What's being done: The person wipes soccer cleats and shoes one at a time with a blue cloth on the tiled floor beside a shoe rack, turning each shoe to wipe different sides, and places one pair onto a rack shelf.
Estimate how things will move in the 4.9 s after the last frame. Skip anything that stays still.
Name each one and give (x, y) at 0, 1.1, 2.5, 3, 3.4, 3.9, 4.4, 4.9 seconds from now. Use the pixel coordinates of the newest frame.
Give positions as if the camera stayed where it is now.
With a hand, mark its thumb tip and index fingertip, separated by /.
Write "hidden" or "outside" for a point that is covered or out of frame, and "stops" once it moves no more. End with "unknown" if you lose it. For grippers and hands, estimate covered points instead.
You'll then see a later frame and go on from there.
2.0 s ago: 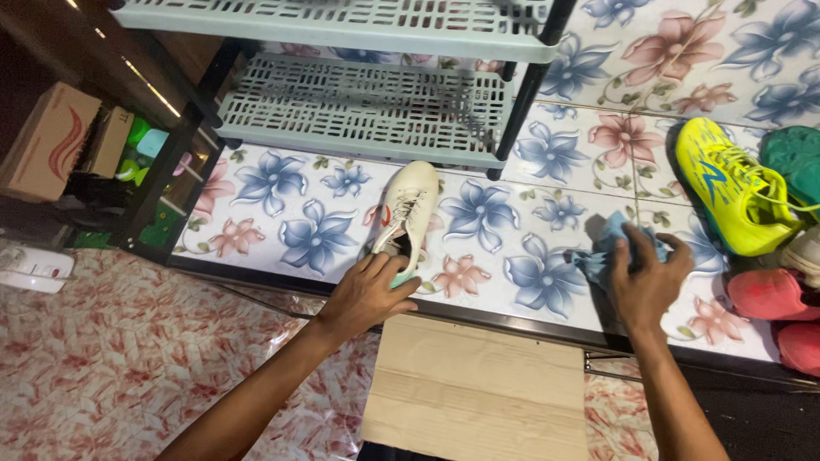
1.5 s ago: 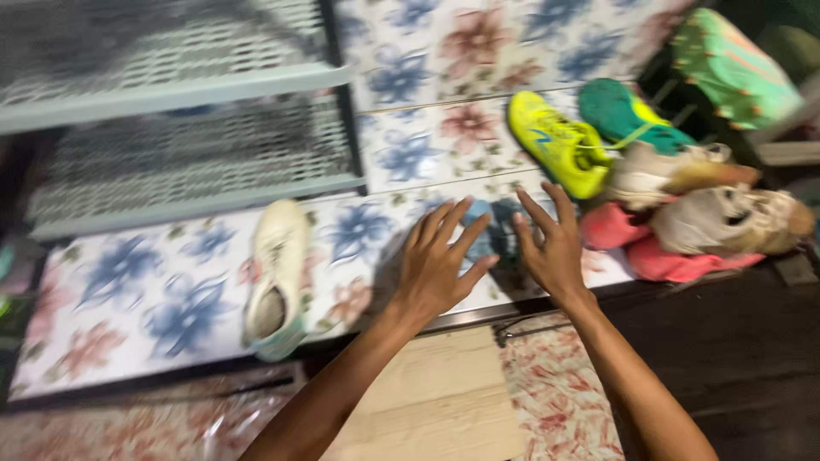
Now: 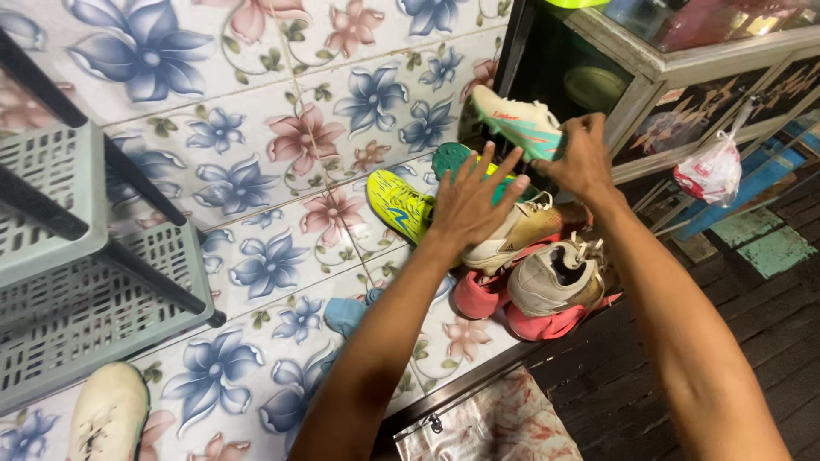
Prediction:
cream and teal soccer cleat with orange logo: (519, 124) (268, 283) (260, 306) (272, 318) stops
left hand: (525, 185)/(518, 146) (270, 284)/(242, 251) (241, 339)/(212, 323) (250, 343)/(217, 323) (231, 339)/(222, 320) (231, 335)/(223, 321) (230, 335)/(223, 321) (252, 345)/(217, 315)
right hand: (536, 167)/(565, 130) (315, 367)/(321, 310) (349, 331)/(353, 291) stops

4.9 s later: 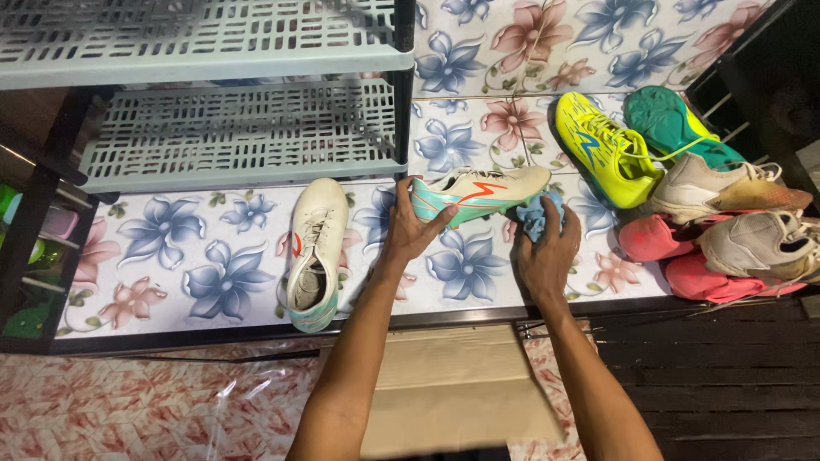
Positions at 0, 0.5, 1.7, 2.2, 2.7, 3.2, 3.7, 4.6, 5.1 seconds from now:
cream and teal soccer cleat with orange logo: (479, 193) (479, 194) (476, 195) (485, 203) (495, 202) (494, 198) (491, 197) (486, 187) (484, 185)
blue cloth: (539, 214) (540, 216) (551, 191) (527, 194) (484, 227) (517, 217) (548, 194) (503, 208) (542, 172)
left hand: (454, 210)/(420, 180) (454, 209)/(419, 179) (453, 211)/(418, 179) (466, 237)/(443, 197) (463, 247)/(447, 196) (468, 245)/(447, 198) (468, 243)/(445, 197) (468, 237)/(443, 191) (466, 234)/(440, 190)
right hand: (524, 231)/(548, 199) (525, 233)/(548, 201) (538, 224)/(559, 185) (509, 205)/(522, 186) (477, 245)/(486, 212) (498, 227)/(512, 200) (539, 198)/(554, 172) (500, 211)/(501, 187) (537, 175)/(541, 152)

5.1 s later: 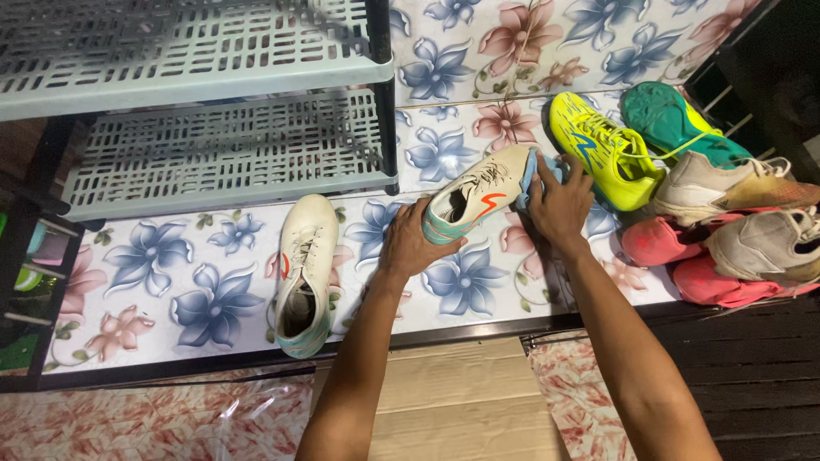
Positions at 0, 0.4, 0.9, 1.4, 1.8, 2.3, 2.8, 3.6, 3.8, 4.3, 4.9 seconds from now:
blue cloth: (539, 177) (521, 152) (520, 168) (527, 150) (521, 162) (518, 183) (519, 185) (517, 184) (502, 204) (498, 202) (493, 196)
right hand: (535, 180)/(537, 156) (512, 176)/(503, 156) (513, 185)/(509, 162) (510, 166)/(511, 140) (514, 181)/(512, 156) (505, 202)/(503, 176) (504, 199)/(502, 174) (503, 199)/(503, 173) (487, 218)/(497, 189) (489, 217)/(493, 187) (486, 211)/(495, 182)

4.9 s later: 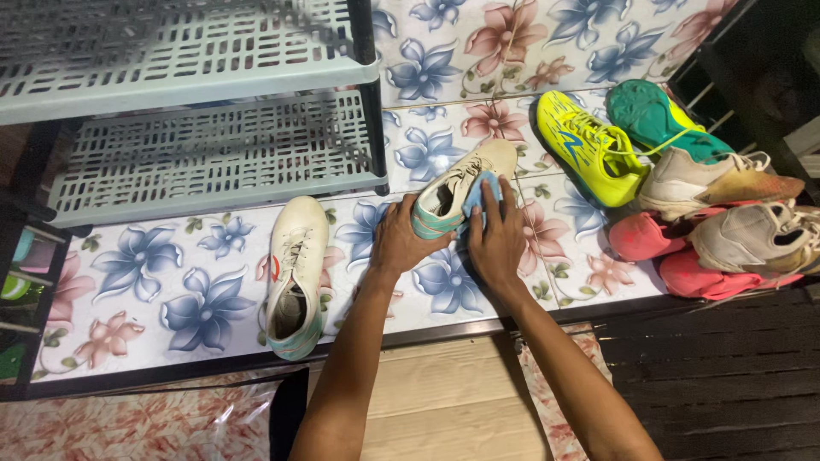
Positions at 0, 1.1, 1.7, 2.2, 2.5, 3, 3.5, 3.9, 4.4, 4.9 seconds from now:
blue cloth: (483, 195) (483, 217) (459, 217) (489, 187) (492, 166) (483, 169) (483, 173) (488, 171) (445, 157) (471, 162)
left hand: (454, 238)/(423, 195) (450, 237)/(423, 211) (424, 207)/(418, 206) (444, 230)/(418, 198) (449, 241)/(425, 201) stops
right hand: (476, 210)/(484, 181) (483, 233)/(479, 201) (465, 229)/(468, 198) (472, 209)/(478, 178) (487, 179)/(489, 159) (477, 185)/(476, 169) (475, 189)/(476, 173) (481, 179)/(485, 162) (436, 218)/(423, 164) (468, 152)/(465, 144)

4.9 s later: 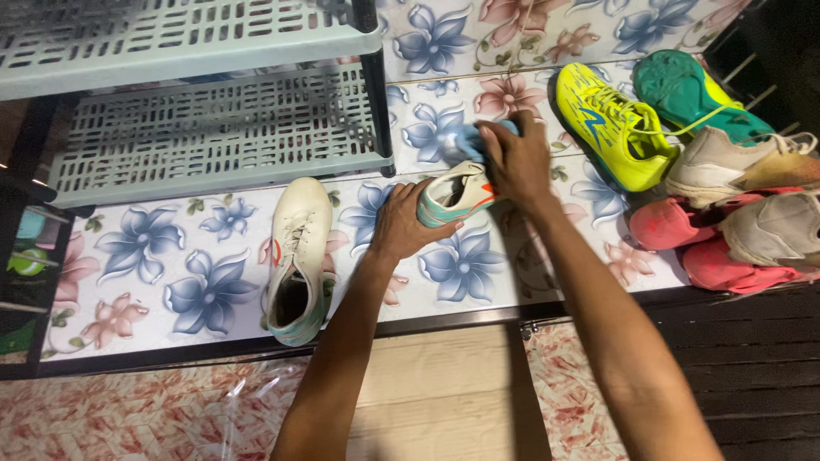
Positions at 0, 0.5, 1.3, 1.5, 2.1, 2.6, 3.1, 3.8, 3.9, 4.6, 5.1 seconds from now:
cream and teal soccer cleat with orange logo: (471, 184) (475, 186) (484, 177) (482, 180) (484, 180) (484, 178) (481, 180) (501, 172) stops
blue cloth: (479, 140) (490, 139) (537, 151) (537, 144) (516, 156) (540, 146) (501, 149) (513, 154) (504, 174) (496, 196) (497, 199)
left hand: (458, 227)/(436, 178) (462, 237)/(444, 173) (443, 235)/(458, 181) (438, 229)/(467, 185) (434, 228)/(468, 186) (437, 227)/(467, 185) (436, 231)/(464, 184) (476, 243)/(456, 170) (474, 226)/(451, 169) (465, 217)/(448, 180) (465, 217)/(447, 181)
right hand: (477, 129)/(473, 120) (491, 153)/(483, 133) (533, 162)/(538, 135) (526, 159)/(533, 131) (509, 171)/(512, 142) (537, 157)/(541, 129) (503, 168)/(501, 139) (502, 174)/(504, 149) (494, 190)/(494, 165) (493, 201)/(487, 176) (487, 196)/(478, 170)

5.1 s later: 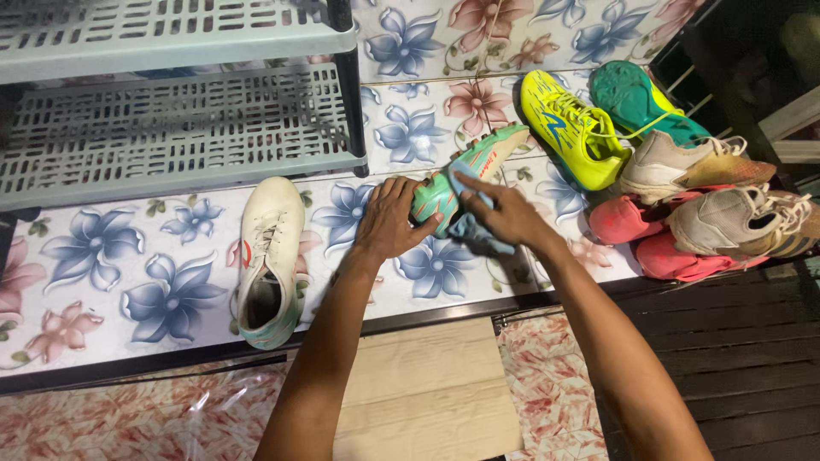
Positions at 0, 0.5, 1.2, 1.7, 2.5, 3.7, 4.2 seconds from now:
cream and teal soccer cleat with orange logo: (469, 174) (466, 171) (453, 168) (451, 170) (450, 167) stops
blue cloth: (470, 200) (503, 144) (466, 152) (491, 166) (509, 162) (506, 146) (488, 135)
left hand: (440, 217)/(422, 183) (439, 214)/(419, 182) (427, 209)/(403, 168) (418, 198)/(397, 172) (409, 190)/(395, 175) (402, 181)/(394, 171) (401, 180)/(394, 173)
right hand: (461, 197)/(452, 172) (490, 160)/(496, 128) (460, 173)/(460, 145) (492, 175)/(490, 153) (498, 173)/(502, 146) (497, 164)/(494, 134) (487, 155)/(480, 130)

